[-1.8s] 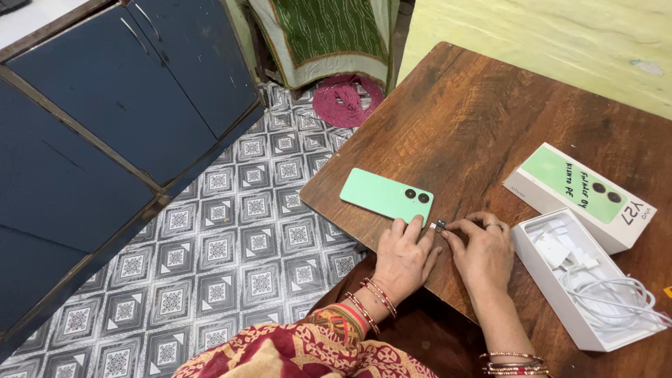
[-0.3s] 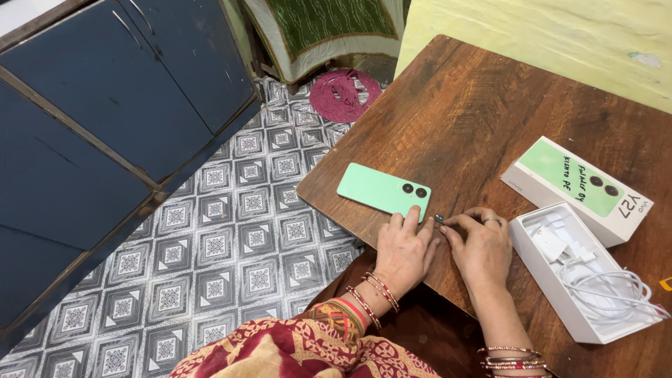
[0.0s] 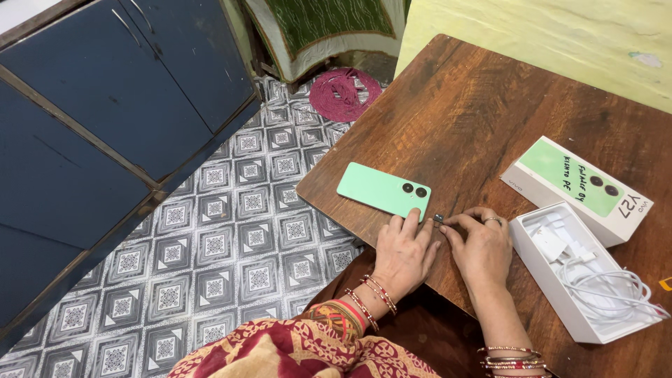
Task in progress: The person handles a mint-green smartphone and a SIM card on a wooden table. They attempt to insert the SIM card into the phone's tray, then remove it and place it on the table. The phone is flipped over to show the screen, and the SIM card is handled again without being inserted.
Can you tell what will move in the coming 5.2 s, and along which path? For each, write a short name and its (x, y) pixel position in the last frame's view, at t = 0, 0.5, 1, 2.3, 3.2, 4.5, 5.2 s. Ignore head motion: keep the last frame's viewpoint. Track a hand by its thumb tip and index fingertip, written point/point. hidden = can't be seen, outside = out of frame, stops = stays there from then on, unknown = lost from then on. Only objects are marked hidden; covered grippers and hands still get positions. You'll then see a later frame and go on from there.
left hand: (438, 244)/(431, 220) (436, 246)/(430, 224) (435, 245)/(430, 222) (433, 243)/(430, 221) (432, 247)/(423, 224) (422, 236)/(425, 219) (426, 232)/(428, 225)

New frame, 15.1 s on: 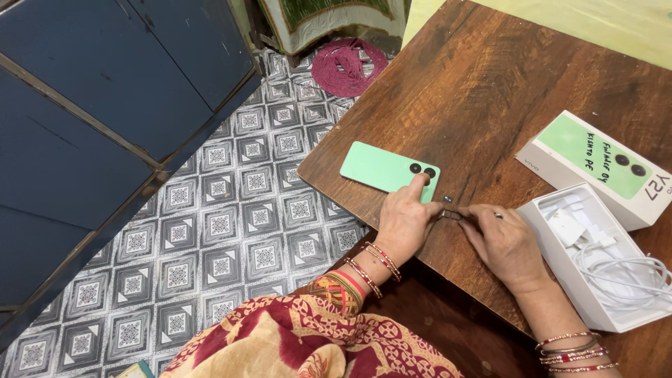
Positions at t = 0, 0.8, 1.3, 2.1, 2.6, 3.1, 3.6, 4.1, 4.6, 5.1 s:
small white SIM card: (442, 213) (444, 216) (441, 226) (444, 239) (444, 246) (437, 253) stops
thin dark SIM tray: (452, 215) (452, 219) (448, 232) (451, 245) (449, 254) (442, 262) (440, 262) (439, 258) stops
left hand: (436, 217)/(442, 210) (438, 224)/(440, 211) (443, 243)/(435, 219) (439, 243)/(435, 226) (435, 247)/(429, 230) (430, 244)/(428, 232) (424, 243)/(427, 232) stops
right hand: (463, 225)/(471, 212) (463, 227)/(481, 210) (455, 240)/(481, 226) (448, 283)/(487, 253) (451, 283)/(476, 265) (450, 279)/(464, 274) (449, 278)/(457, 272) (444, 278)/(450, 267) (446, 279)/(449, 274) (444, 276)/(455, 285)

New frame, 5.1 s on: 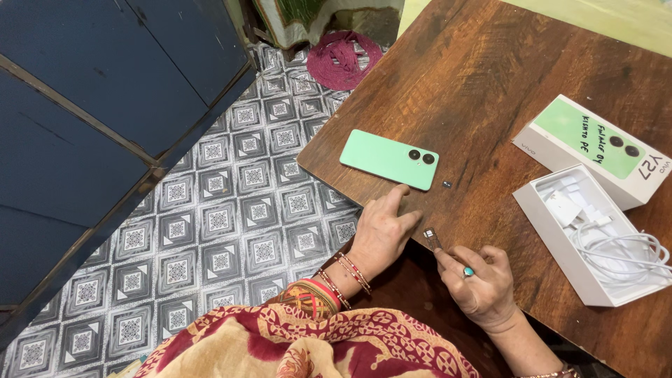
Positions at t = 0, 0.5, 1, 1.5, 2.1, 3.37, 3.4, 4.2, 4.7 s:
small white SIM card: (428, 233) (428, 235) (428, 235) (428, 235) (428, 235) (444, 204) stops
thin dark SIM tray: (433, 240) (439, 232) (446, 213) (441, 213) (452, 207) (451, 199) stops
left hand: (415, 228)/(419, 215) (430, 214)/(423, 210) (438, 204)/(430, 200) (427, 204)/(427, 199) (426, 207)/(434, 198) (431, 214)/(438, 202) stops
right hand: (436, 260)/(446, 267) (447, 250)/(459, 264) (455, 231)/(458, 236) (447, 227)/(469, 215) (464, 227)/(480, 213) (455, 207)/(469, 194) (456, 207)/(468, 194) (455, 218)/(469, 211) (457, 220)/(467, 208)

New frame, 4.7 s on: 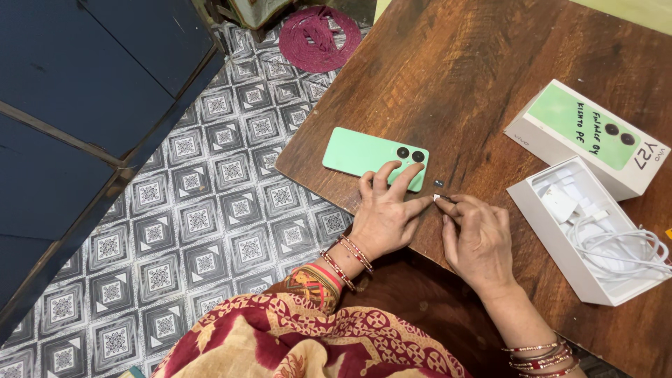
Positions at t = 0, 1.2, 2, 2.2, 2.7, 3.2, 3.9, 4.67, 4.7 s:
right hand: (447, 218)/(457, 207) (442, 198)/(471, 187) (447, 217)/(443, 199) stops

